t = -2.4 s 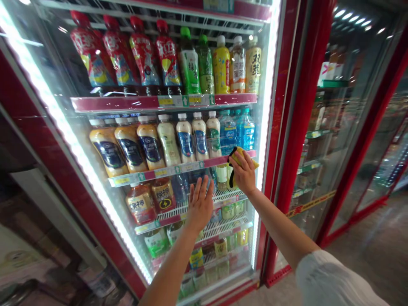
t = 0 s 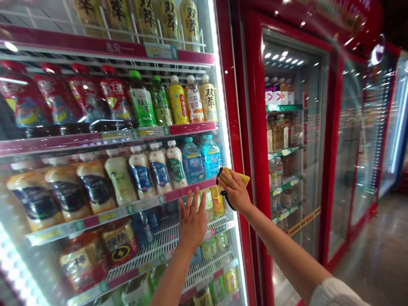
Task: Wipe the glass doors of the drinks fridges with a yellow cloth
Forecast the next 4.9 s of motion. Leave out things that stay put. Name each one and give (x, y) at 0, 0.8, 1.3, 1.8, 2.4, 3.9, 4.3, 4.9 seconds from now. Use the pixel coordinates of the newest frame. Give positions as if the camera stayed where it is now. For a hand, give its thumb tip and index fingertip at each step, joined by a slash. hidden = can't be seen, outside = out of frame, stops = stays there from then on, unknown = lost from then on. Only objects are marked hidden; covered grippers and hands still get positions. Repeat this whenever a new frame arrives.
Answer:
yellow cloth with black trim: (233, 181) (237, 170) (221, 189) (194, 201) (169, 211) (134, 225) (95, 238) (74, 242)
left hand: (204, 212)/(205, 194) (184, 221)/(184, 201) (167, 228)/(162, 209) (149, 235)/(140, 215) (131, 248)/(119, 228) (73, 291)/(69, 263) (67, 299)/(59, 273) outside
right hand: (230, 185)/(218, 176) (227, 175)/(221, 165) (210, 196)/(201, 191) (185, 209)/(172, 205) (161, 221)/(145, 219) (126, 234)/(97, 235) (80, 256)/(50, 251) (60, 264)/(26, 259)

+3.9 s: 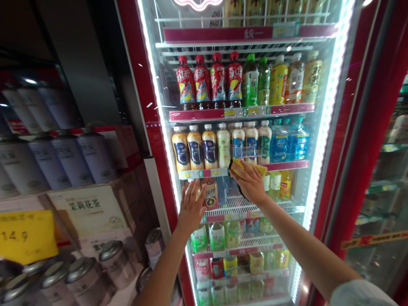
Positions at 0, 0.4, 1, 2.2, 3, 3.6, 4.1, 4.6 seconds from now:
yellow cloth with black trim: (246, 172) (222, 173) (213, 172) (182, 179) (171, 153) (172, 150) (182, 150) (192, 143)
left hand: (203, 203)/(207, 184) (201, 206)/(205, 188) (191, 201)/(192, 182) (162, 199)/(158, 186) (163, 199)/(155, 183) (156, 181)/(152, 162) (159, 176)/(154, 156) (164, 168)/(162, 149)
right hand: (236, 178)/(226, 171) (213, 182)/(203, 173) (205, 183)/(194, 174) (172, 189)/(161, 184) (161, 165)/(155, 163) (165, 161)/(154, 158) (176, 163)/(163, 156) (184, 153)/(172, 143)

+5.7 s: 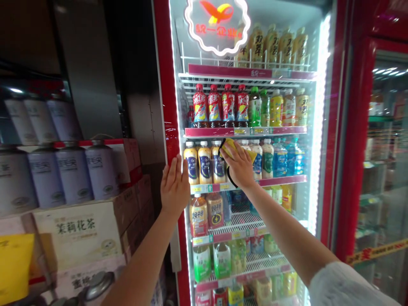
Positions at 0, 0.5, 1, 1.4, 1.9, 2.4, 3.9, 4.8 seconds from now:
yellow cloth with black trim: (237, 154) (238, 148) (257, 142) (256, 156) (269, 155) (274, 158) (303, 158) (323, 146)
left hand: (185, 178)/(188, 160) (209, 178)/(215, 160) (228, 175)/(233, 157) (237, 176)/(242, 159) (243, 175)/(249, 158) (247, 175)/(256, 159) (275, 173)/(284, 156) (288, 167)/(303, 151)
right hand: (231, 161)/(219, 150) (232, 155)/(221, 145) (250, 150)/(240, 140) (252, 162)/(242, 152) (265, 161)/(256, 149) (269, 163)/(261, 151) (298, 162)/(291, 149) (315, 149)/(310, 136)

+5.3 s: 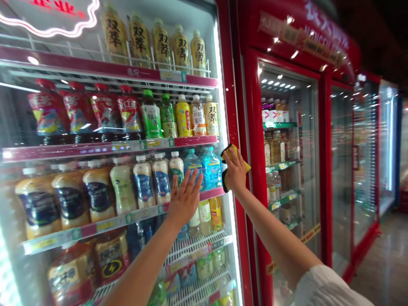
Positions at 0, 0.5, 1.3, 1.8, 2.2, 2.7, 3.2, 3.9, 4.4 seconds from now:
yellow cloth with black trim: (235, 162) (235, 157) (229, 148) (217, 146) (205, 157) (191, 164) (166, 167) (153, 172) (137, 147)
left hand: (198, 193)/(204, 176) (203, 190)/(206, 173) (194, 192)/(196, 173) (183, 195)/(184, 175) (172, 197)/(172, 177) (156, 206)/(157, 185) (140, 210)/(138, 187) (118, 221)/(114, 198) (82, 232)/(70, 209)
right hand: (230, 165)/(222, 153) (231, 161)/(223, 148) (220, 150)/(212, 143) (210, 151)/(200, 143) (199, 162)/(187, 156) (185, 170)/(171, 164) (160, 175)/(140, 167) (147, 178)/(125, 171) (126, 156)/(109, 139)

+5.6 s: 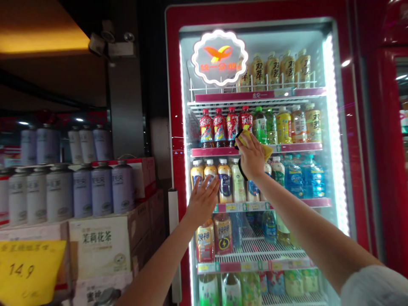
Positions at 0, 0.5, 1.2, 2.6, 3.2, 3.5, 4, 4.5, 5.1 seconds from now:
yellow cloth with black trim: (252, 146) (248, 156) (221, 147) (188, 152) (185, 133) (184, 141) (185, 135) (190, 130) (212, 136)
left hand: (215, 197)/(222, 182) (204, 191)/(211, 175) (189, 193)/(193, 176) (180, 196)/(177, 177) (180, 185)/(176, 165) (185, 152)/(178, 134) (191, 140)/(189, 125) (203, 136)/(195, 122) (219, 147)/(218, 134)
right hand: (243, 150)/(234, 139) (239, 160)/(227, 150) (212, 152)/(203, 143) (180, 159)/(172, 161) (178, 138)/(167, 136) (175, 122)/(166, 111) (213, 126)/(208, 125) (238, 141)/(229, 139) (254, 143)/(245, 135)

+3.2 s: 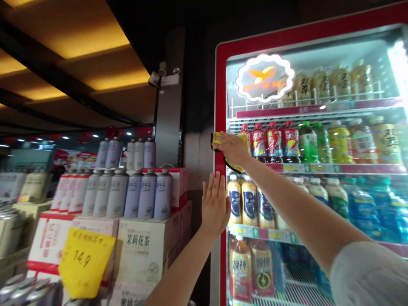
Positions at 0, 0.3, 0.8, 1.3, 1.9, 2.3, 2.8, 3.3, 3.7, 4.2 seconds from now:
yellow cloth with black trim: (229, 144) (230, 152) (229, 146) (234, 141) (257, 147) (258, 138) (269, 138) (272, 138) (282, 148) (315, 159)
left hand: (225, 195)/(223, 175) (230, 163)/(225, 144) (234, 151)/(233, 136) (247, 147)/(239, 134) (265, 160)/(264, 146) (270, 146)/(264, 134) (281, 147)/(277, 134) (284, 147)/(279, 134) (294, 160)/(294, 145) (323, 172)/(328, 157)
right hand: (222, 149)/(211, 147) (223, 133)/(215, 124) (264, 137)/(256, 136) (292, 154)/(279, 151) (311, 157)/(297, 148) (319, 155)/(305, 146) (330, 160)/(314, 151) (335, 164)/(318, 155) (350, 164)/(330, 154) (365, 167)/(346, 156)

